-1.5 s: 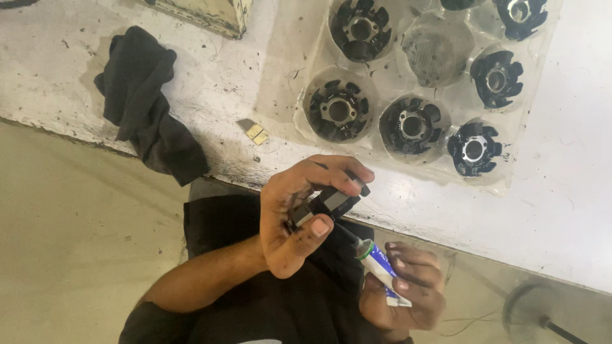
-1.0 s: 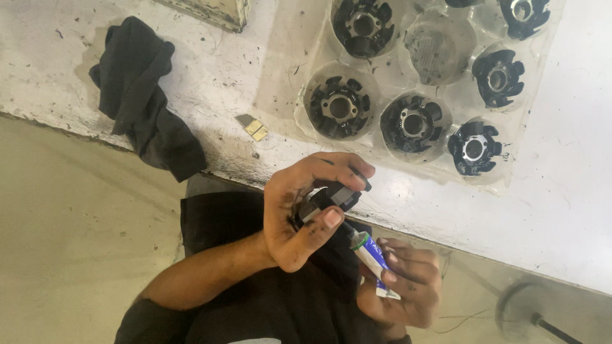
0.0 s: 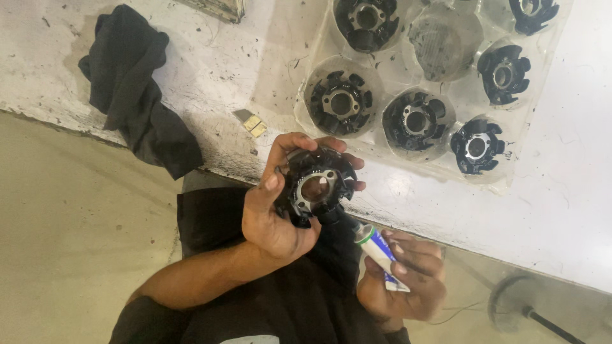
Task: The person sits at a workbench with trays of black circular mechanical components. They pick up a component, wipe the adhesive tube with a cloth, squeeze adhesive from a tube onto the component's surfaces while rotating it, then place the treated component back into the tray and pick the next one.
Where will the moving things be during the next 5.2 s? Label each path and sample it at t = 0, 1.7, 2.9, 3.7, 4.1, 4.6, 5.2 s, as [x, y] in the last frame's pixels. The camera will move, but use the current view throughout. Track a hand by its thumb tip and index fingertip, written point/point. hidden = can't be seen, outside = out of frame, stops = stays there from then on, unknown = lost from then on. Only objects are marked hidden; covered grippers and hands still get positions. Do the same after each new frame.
white and blue adhesive tube: [379, 251] [404, 261] [396, 254] [383, 253] [386, 256] [395, 253] [390, 248]
black round stator with metal hub: [316, 187] [428, 47] [439, 50] stops
black round stator with metal hub: [415, 120] [415, 120] [372, 185] [366, 196] [362, 193] [347, 191] [343, 186]
left hand: [277, 177]/[311, 150] [434, 25]/[431, 23] [341, 179]/[377, 145] [360, 205]/[381, 178] [354, 196]/[373, 171] [310, 168]/[349, 150] [310, 158]/[349, 152]
right hand: [371, 254]/[400, 265] [403, 271]/[426, 273] [387, 256]/[418, 266] [379, 251]/[398, 268] [379, 251]/[401, 272] [389, 250]/[415, 268] [381, 245]/[409, 265]

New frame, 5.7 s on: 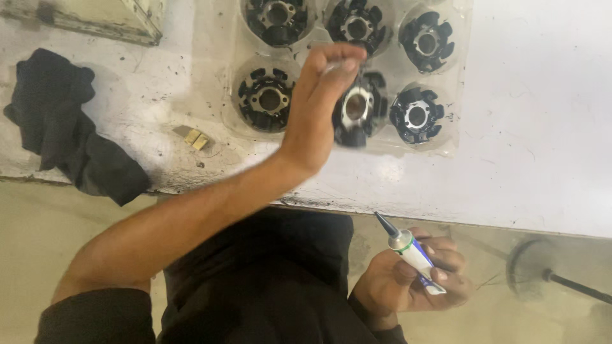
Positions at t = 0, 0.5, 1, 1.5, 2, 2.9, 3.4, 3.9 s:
white and blue adhesive tube: [415, 257] [433, 263] [470, 260] [426, 200] [372, 215] [355, 241] [357, 243] [365, 235]
black round stator with metal hub: [358, 107] [344, 99] [348, 104] stops
black round stator with metal hub: [416, 116] [416, 116] [422, 124] [372, 213] [293, 170] [286, 187] [288, 181] [292, 178]
left hand: [350, 63]/[363, 61] [398, 114]/[408, 100] [445, 159]/[408, 122] [396, 256]/[376, 202] [252, 190]/[298, 129] [294, 194]/[315, 170] [288, 187]/[310, 164] [253, 158]/[292, 137]
right hand: [411, 264]/[435, 273] [432, 270]/[453, 279] [476, 279]/[490, 272] [436, 224]/[432, 193] [365, 223]/[390, 222] [347, 235]/[371, 253] [345, 235]/[372, 256] [357, 232]/[388, 247]

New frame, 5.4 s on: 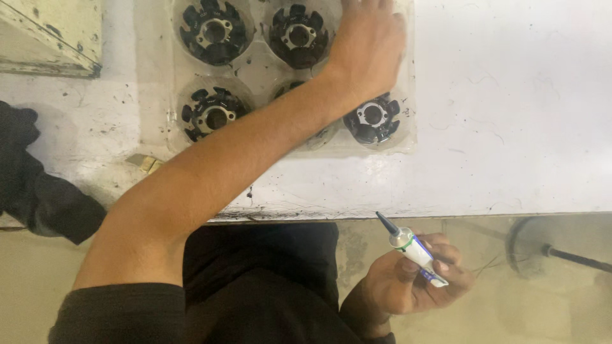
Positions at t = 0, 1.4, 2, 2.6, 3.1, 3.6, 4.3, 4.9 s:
white and blue adhesive tube: [416, 252] [290, 180] [285, 181] [294, 186] [305, 176] [301, 182] [455, 132] [474, 7]
black round stator with metal hub: [372, 40] [160, 149] [182, 139] [183, 140] [202, 142] [212, 146] [339, 50] [368, 35]
left hand: [389, 52]/[384, 39] [131, 164]/[179, 122] [140, 136]/[190, 105] [131, 136]/[185, 106] [140, 132]/[183, 101] [151, 129]/[194, 106] [320, 6]/[341, 9] unknown
right hand: [418, 258]/[437, 265] [287, 185]/[319, 186] [282, 173]/[299, 190] [292, 179]/[310, 195] [301, 176]/[333, 184] [297, 180]/[326, 189] [452, 137]/[501, 139] [481, 10]/[503, 5]

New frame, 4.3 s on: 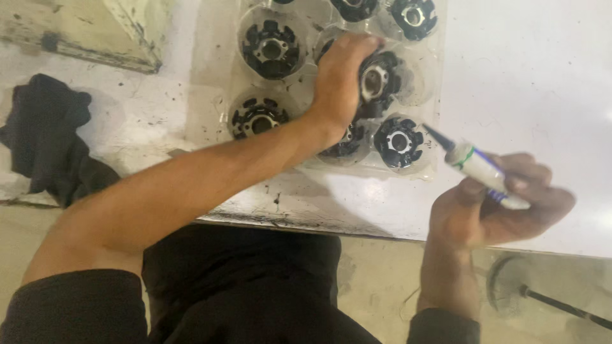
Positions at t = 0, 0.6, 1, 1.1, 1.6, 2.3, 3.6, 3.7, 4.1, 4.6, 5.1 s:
white and blue adhesive tube: [480, 169] [500, 66] [480, 37] [473, 42] [379, 107] [329, 229] [330, 214] [334, 212] [329, 210] [328, 208] [355, 215]
black round stator with metal hub: [374, 82] [402, 73] stops
black round stator with metal hub: hidden hidden outside outside [168, 124] [65, 178] [180, 167] [204, 166] [224, 167] [232, 163] [234, 95]
right hand: [478, 173]/[520, 181] [506, 68]/[523, 67] [489, 42]/[505, 35] [481, 46]/[497, 42] [376, 123]/[408, 109] [327, 230]/[354, 236] [323, 217]/[354, 224] [328, 215]/[360, 221] [321, 209]/[352, 219] [319, 207]/[350, 216] [347, 215]/[379, 222]

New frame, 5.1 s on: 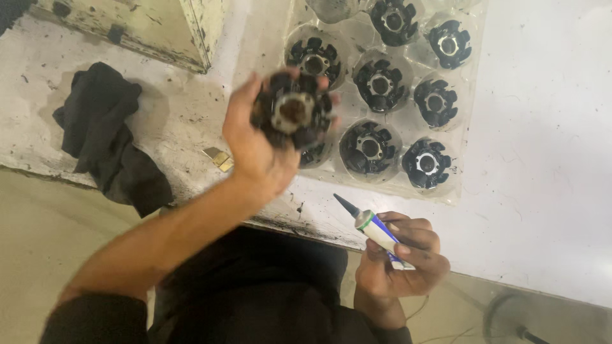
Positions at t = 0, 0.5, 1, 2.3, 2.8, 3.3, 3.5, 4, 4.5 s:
white and blue adhesive tube: [379, 234] [381, 266] [415, 262] [377, 257] [371, 256] [372, 255] [373, 255] [377, 244] [371, 237]
black round stator with metal hub: [292, 111] [334, 7] stops
black round stator with metal hub: [394, 20] [394, 20] hidden [309, 209] [309, 205] [305, 197] [299, 195] [299, 190] [299, 186]
left hand: [254, 81]/[298, 80] outside unknown
right hand: [370, 234]/[403, 244] [377, 269]/[401, 274] [413, 267]/[432, 271] [371, 253]/[401, 268] [370, 256]/[393, 269] [368, 248]/[394, 268] [368, 246]/[395, 265] [369, 238]/[405, 257] [366, 233]/[397, 251]

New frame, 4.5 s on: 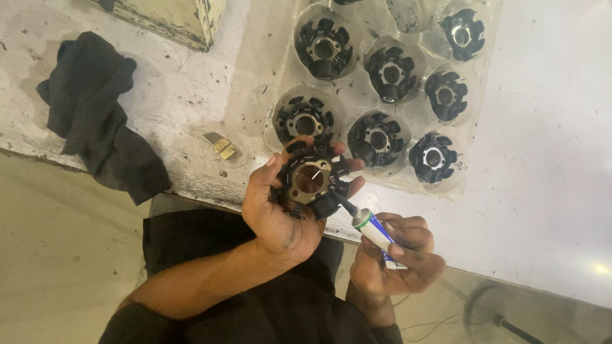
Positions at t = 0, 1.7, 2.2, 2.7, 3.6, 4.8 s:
white and blue adhesive tube: [376, 232] [374, 226] [384, 227] [382, 224] [411, 244] [361, 254]
black round stator with metal hub: [309, 179] hidden hidden hidden [411, 17] [411, 17]
black round stator with metal hub: [461, 35] [461, 35] hidden hidden [363, 251] [315, 197]
right hand: [370, 228]/[403, 247] [367, 229]/[390, 238] [374, 233]/[400, 234] [382, 235]/[395, 234] [410, 249]/[425, 245] [356, 250]/[384, 260]

